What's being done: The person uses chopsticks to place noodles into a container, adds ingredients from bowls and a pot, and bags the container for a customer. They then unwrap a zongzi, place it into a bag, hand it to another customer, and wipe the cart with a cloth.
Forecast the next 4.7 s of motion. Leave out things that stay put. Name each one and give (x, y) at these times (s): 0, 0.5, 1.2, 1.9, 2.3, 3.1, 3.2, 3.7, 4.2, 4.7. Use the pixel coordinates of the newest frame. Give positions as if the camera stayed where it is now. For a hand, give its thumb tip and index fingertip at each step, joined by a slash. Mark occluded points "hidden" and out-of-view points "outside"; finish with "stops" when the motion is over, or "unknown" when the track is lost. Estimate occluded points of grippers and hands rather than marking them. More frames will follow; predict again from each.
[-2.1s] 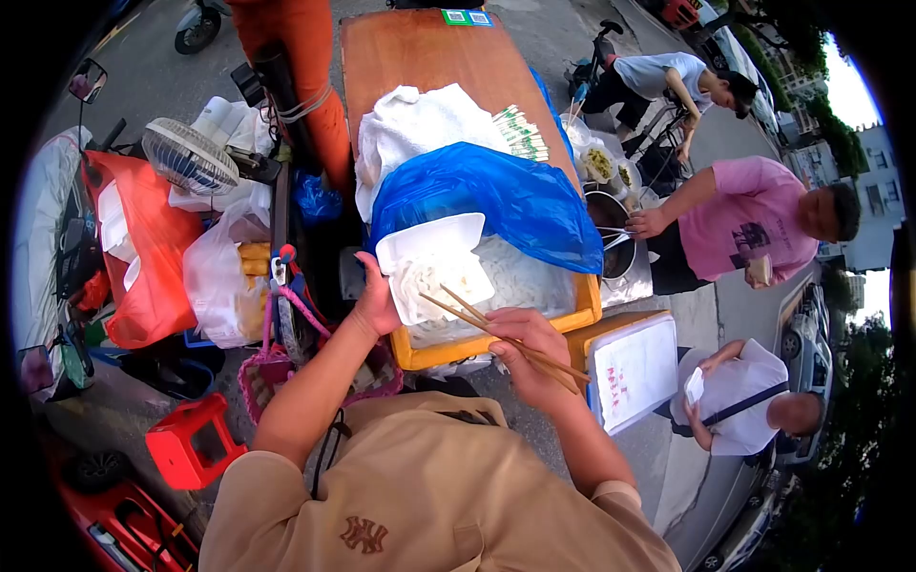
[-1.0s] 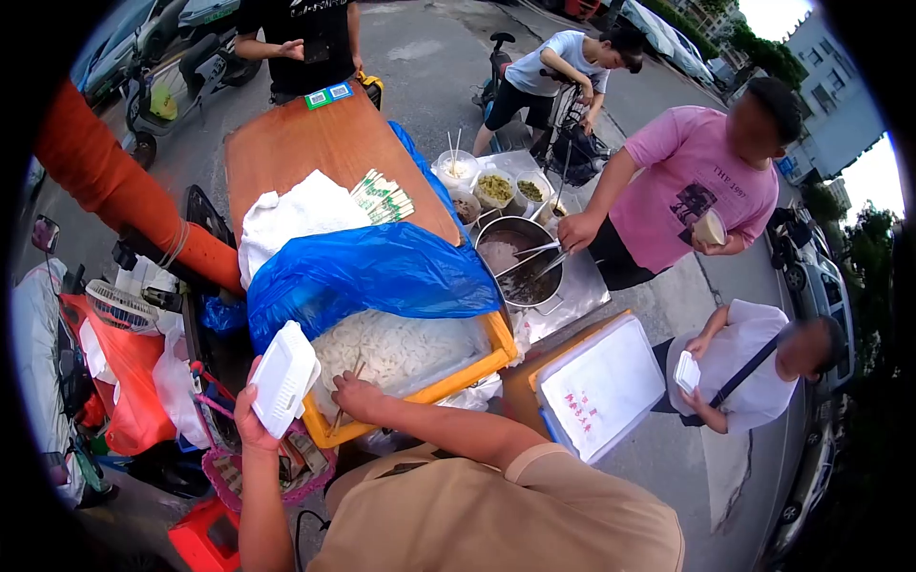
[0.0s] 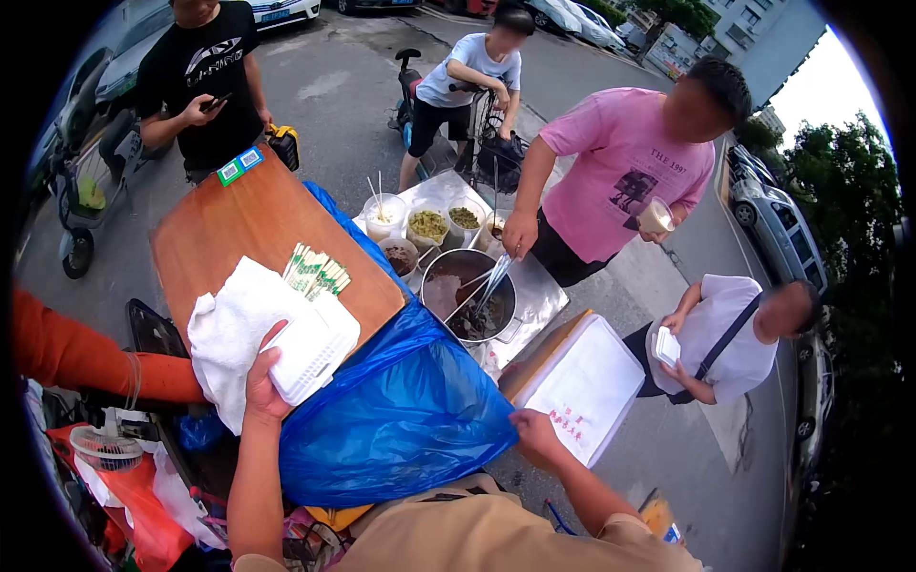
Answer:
white foam takeout container: (312, 349) (379, 310) (375, 301) stops
long metal serving spoon: (495, 197) (495, 197) (495, 197) (497, 209) (501, 216) (519, 222) (512, 218) (445, 229) (457, 229) (459, 223)
left hand: (280, 349)/(292, 320) (358, 306)/(363, 293) (354, 299)/(357, 285) (350, 296)/(352, 287) (351, 294)/(354, 284) (350, 302)/(354, 289) unknown
right hand: (522, 422)/(514, 416) (475, 324)/(472, 311) (445, 252)/(441, 243) (487, 181)/(491, 181) (504, 202)/(508, 203) (523, 220)/(521, 217) (519, 219)/(517, 217) (452, 229)/(450, 223) (476, 221)/(471, 224) (474, 220)/(471, 222)

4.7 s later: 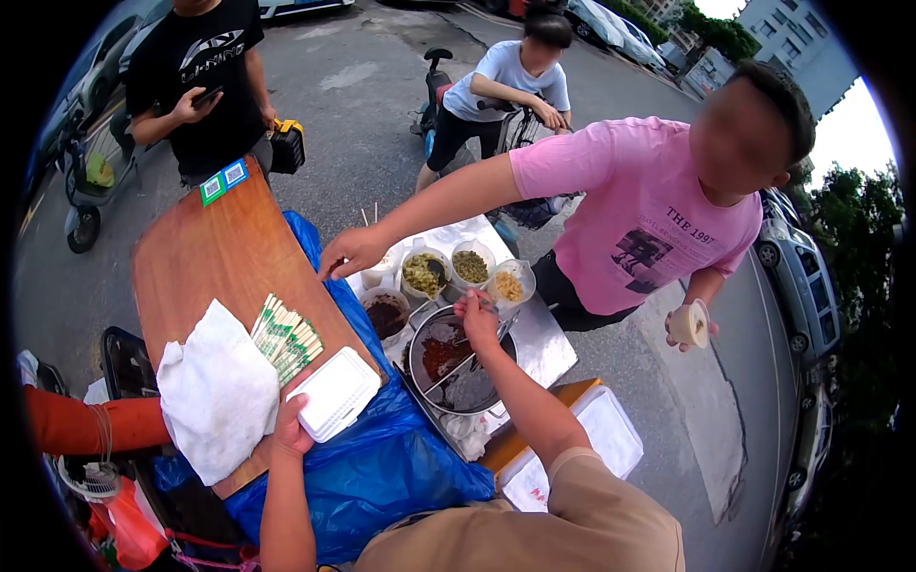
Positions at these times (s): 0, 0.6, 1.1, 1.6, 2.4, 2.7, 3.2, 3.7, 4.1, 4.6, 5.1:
white foam takeout container: (335, 393) (334, 396) (336, 388) (333, 360) (325, 367) (318, 366) (345, 379) (349, 391) (341, 387) stops
long metal serving spoon: (455, 286) (454, 287) (463, 291) (434, 365) (373, 405) (390, 386) (452, 308) (448, 321) stops
left hand: (307, 395)/(316, 370) (303, 397)/(313, 373) (292, 384)/(317, 368) (261, 367)/(310, 341) (255, 372)/(301, 347) (253, 366)/(293, 342) (281, 368)/(321, 357) (308, 401)/(321, 372) (334, 407)/(318, 369) (322, 398)/(299, 368) (338, 540)/(335, 524)
right hand: (473, 287)/(469, 286) (471, 288)/(468, 286) (493, 288)/(485, 289) (483, 373)/(469, 365) (413, 457)/(390, 454) (424, 454)/(415, 444) (471, 309)/(467, 306) (367, 398)/(362, 398) (359, 401)/(357, 397) (377, 420)/(378, 414) (476, 501)/(474, 502)

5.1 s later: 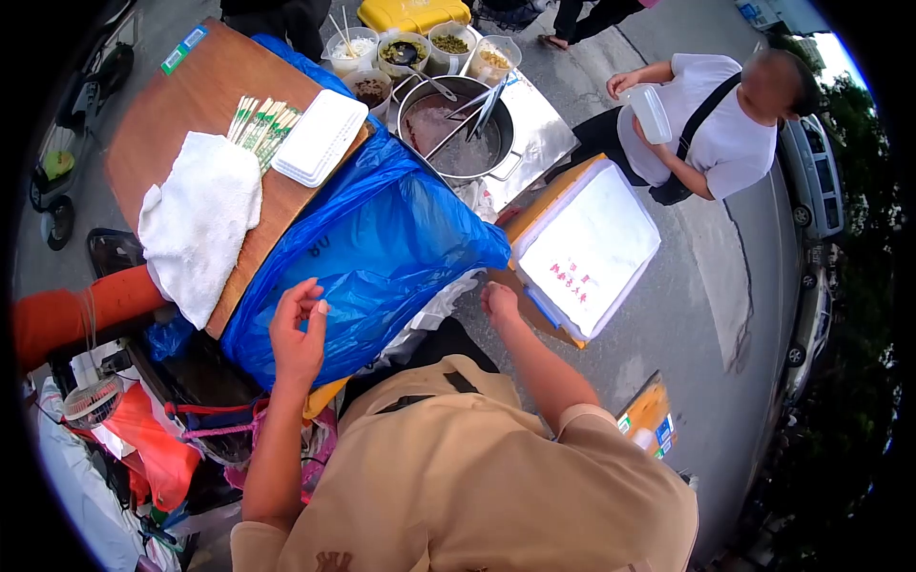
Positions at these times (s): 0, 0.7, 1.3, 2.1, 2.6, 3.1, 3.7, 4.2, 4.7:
white foam takeout container: (319, 137) (319, 137) (319, 137) (319, 137) (319, 137) (319, 137) (320, 157) (342, 136) (316, 166)
clear plastic carrier bag: hidden (487, 315) (572, 342) (496, 328) (423, 287) (362, 270) (233, 275) (289, 216) (322, 171)
left hand: (325, 303)/(319, 279) (470, 365)/(467, 352) (585, 342)/(577, 345) (504, 344)/(492, 320) (353, 301)/(353, 280) (289, 291)/(294, 283) (186, 333)/(191, 315) (239, 231)/(251, 215) (270, 195)/(260, 182)
right hand: (492, 275)/(490, 278) (530, 322)/(531, 321) (629, 335)/(627, 333) (506, 350)/(512, 346) (465, 284)/(484, 237) (399, 210)/(380, 200) (322, 125)/(334, 128) (357, 91)/(358, 103) (342, 113)/(363, 99)

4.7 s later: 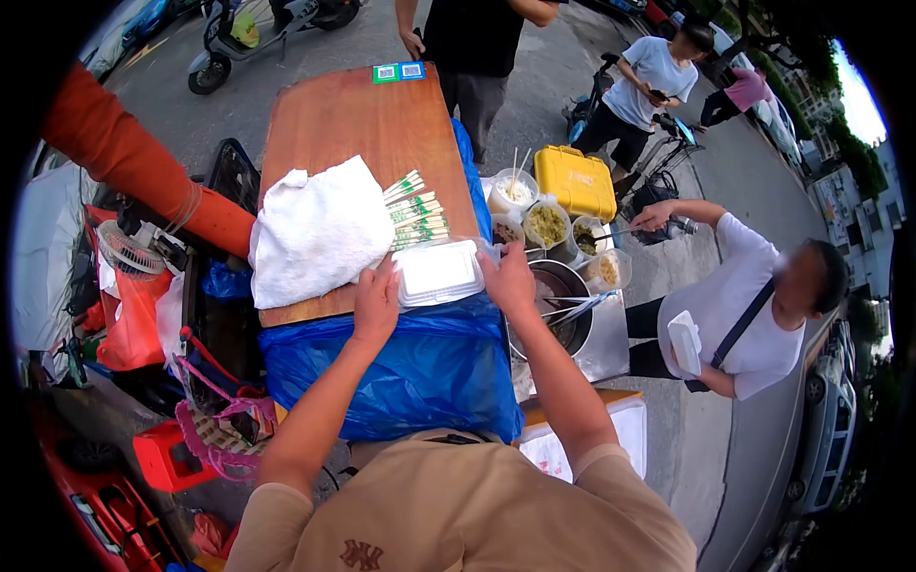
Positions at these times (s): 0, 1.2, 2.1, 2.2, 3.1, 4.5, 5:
wrapped disposable chopsticks: hidden (422, 207) (443, 267) stops
small clear plastic sauce bag: hidden hidden hidden hidden (428, 477) (551, 505) (563, 413)
left hand: (400, 273)/(399, 257) (384, 274)/(381, 261) (350, 283)/(352, 269) (344, 302)/(349, 288) (414, 478)/(409, 466) (582, 483)/(576, 480) (540, 399)/(543, 399)
right hand: (484, 254)/(503, 252) (456, 205)/(451, 201) (438, 377)/(432, 367) (439, 434)/(432, 429) (449, 479)/(454, 482) (569, 495)/(588, 479) (587, 419)/(591, 412)

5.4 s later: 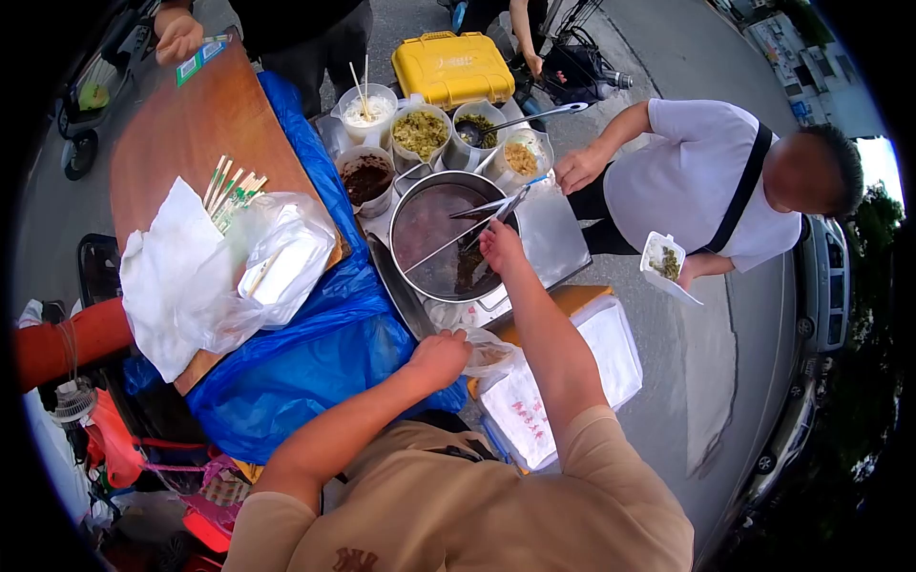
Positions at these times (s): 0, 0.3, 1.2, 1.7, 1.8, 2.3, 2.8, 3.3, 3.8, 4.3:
small clear plastic sauce bag: (487, 355) (485, 346) (475, 336) (469, 342) (470, 351) (473, 350) (473, 338) stops
small metal sauce ladle: (487, 229) (495, 250) (519, 322) (553, 373) (549, 387) (550, 410) (546, 349) (509, 327) (545, 349) (543, 411)
left hand: (459, 355)/(462, 351) (460, 351)/(463, 346) (450, 340)/(450, 322) (454, 341)/(448, 325) (457, 336)/(451, 333) (460, 344)/(453, 323) (454, 342)/(455, 319) (454, 341)/(455, 318) (456, 347)/(455, 326) (457, 339)/(449, 320)
right hand: (497, 213)/(494, 219) (501, 238)/(505, 244) (523, 296)/(514, 295) (562, 342)/(548, 338) (551, 352)/(538, 347) (523, 382)/(520, 372) (541, 325)/(532, 319) (495, 303)/(492, 298) (555, 325)/(544, 322) (513, 378)/(508, 369)

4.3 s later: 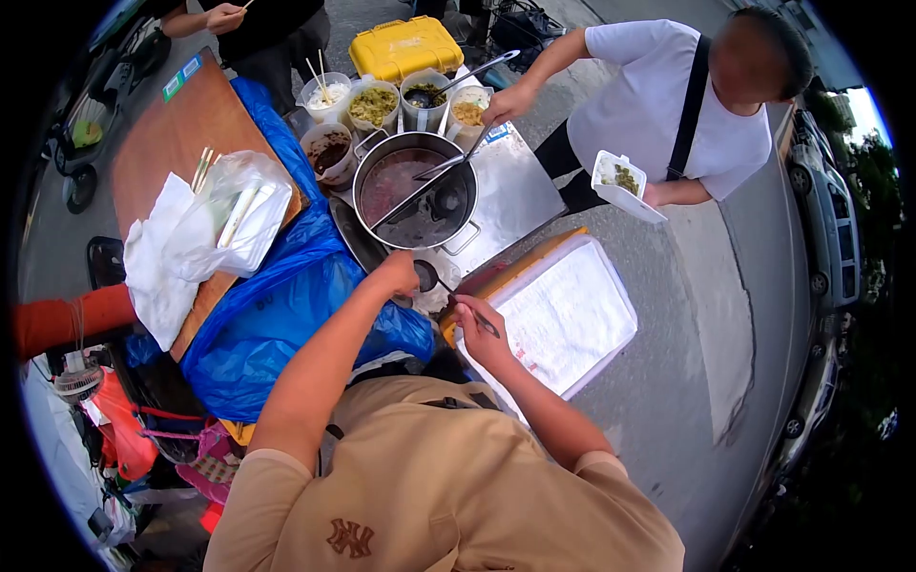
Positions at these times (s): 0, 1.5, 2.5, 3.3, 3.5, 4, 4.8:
small clear plastic sauce bag: (434, 286) (445, 287) (533, 393) (516, 435) (479, 406) (450, 417) (259, 382)
small metal sauce ladle: (454, 293) (594, 115) stops
left hand: (419, 282)/(413, 267) (439, 274)/(442, 267) (539, 402)/(531, 392) (505, 445)/(510, 441) (465, 396)/(458, 393) (447, 411)/(461, 415) (239, 374)/(237, 374)
right hand: (465, 305)/(462, 298) (460, 292)/(465, 289) (565, 384)/(577, 384) (526, 367)/(526, 361) (493, 393)/(492, 389) (458, 425)/(468, 406) (272, 374)/(267, 365)

